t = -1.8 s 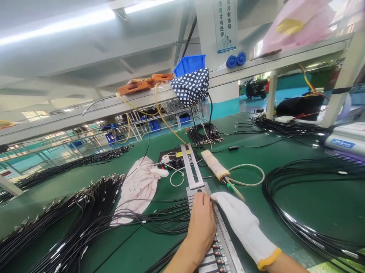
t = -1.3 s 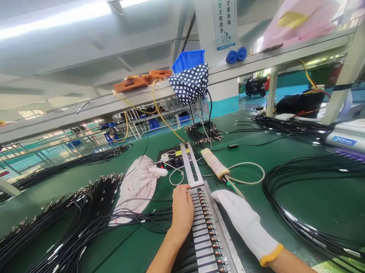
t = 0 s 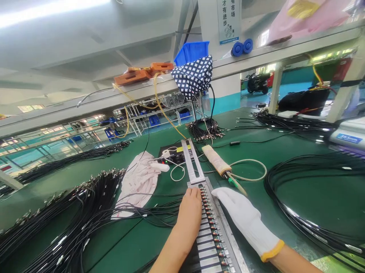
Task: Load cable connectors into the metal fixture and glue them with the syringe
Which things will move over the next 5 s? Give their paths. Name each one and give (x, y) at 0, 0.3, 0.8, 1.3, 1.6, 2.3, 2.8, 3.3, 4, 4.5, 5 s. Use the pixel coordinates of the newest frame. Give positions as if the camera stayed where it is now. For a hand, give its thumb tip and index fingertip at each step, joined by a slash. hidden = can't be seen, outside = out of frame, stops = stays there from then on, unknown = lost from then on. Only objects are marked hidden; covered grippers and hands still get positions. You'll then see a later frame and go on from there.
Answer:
left hand: (194, 200)/(203, 192) (190, 200)/(202, 194) (191, 194)/(200, 194) (194, 196)/(201, 196) (195, 195)/(201, 195) (206, 218)/(205, 193) (207, 224)/(206, 195) (207, 225)/(204, 193) (201, 225)/(202, 195) (196, 225)/(200, 195) (201, 226)/(202, 196)

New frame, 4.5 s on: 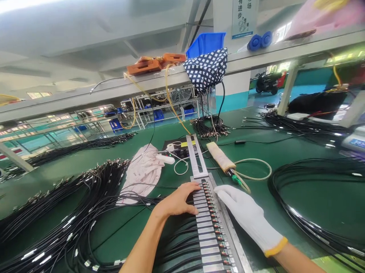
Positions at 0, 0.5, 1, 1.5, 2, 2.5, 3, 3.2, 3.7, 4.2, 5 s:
left hand: (198, 216)/(203, 189) (203, 218)/(204, 190) (199, 213)/(203, 191) (196, 211)/(202, 191) (196, 210)/(201, 190) stops

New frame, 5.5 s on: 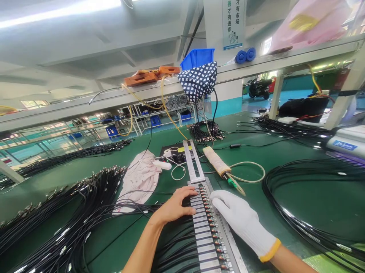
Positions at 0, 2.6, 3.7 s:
right hand: (217, 198)/(210, 200) (241, 178)/(237, 184) (227, 182)/(229, 182)

